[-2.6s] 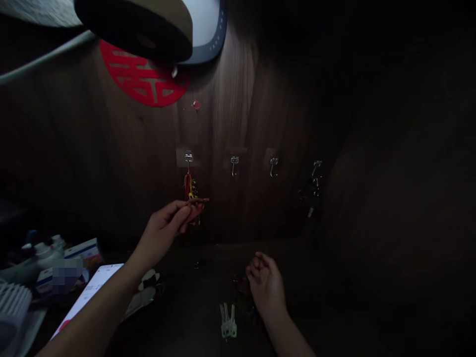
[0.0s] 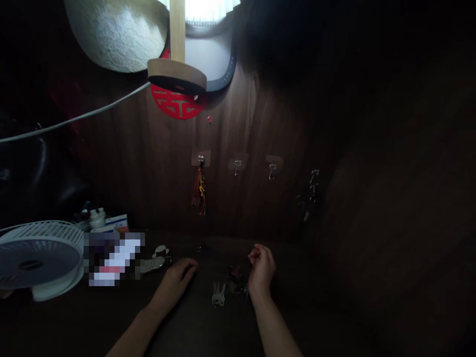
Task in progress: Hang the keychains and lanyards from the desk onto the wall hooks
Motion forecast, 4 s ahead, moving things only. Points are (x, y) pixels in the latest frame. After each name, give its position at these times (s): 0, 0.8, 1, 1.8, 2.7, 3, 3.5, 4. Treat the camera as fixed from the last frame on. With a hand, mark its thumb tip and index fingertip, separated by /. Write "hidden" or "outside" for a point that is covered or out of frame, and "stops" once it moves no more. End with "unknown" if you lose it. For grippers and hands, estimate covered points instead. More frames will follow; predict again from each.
left hand: (193, 266)/(198, 268) (185, 263)/(188, 260) (190, 259)/(192, 256) (198, 252)/(201, 256) (195, 255)/(201, 260) (197, 253)/(205, 251) (201, 243)/(204, 235) (204, 254)/(210, 250)
right hand: (259, 247)/(257, 247) (263, 251)/(261, 250) (253, 254)/(251, 253) (250, 253)/(244, 253) (273, 252)/(268, 248) (268, 258)/(261, 250) (265, 259)/(263, 261) (253, 246)/(254, 253)

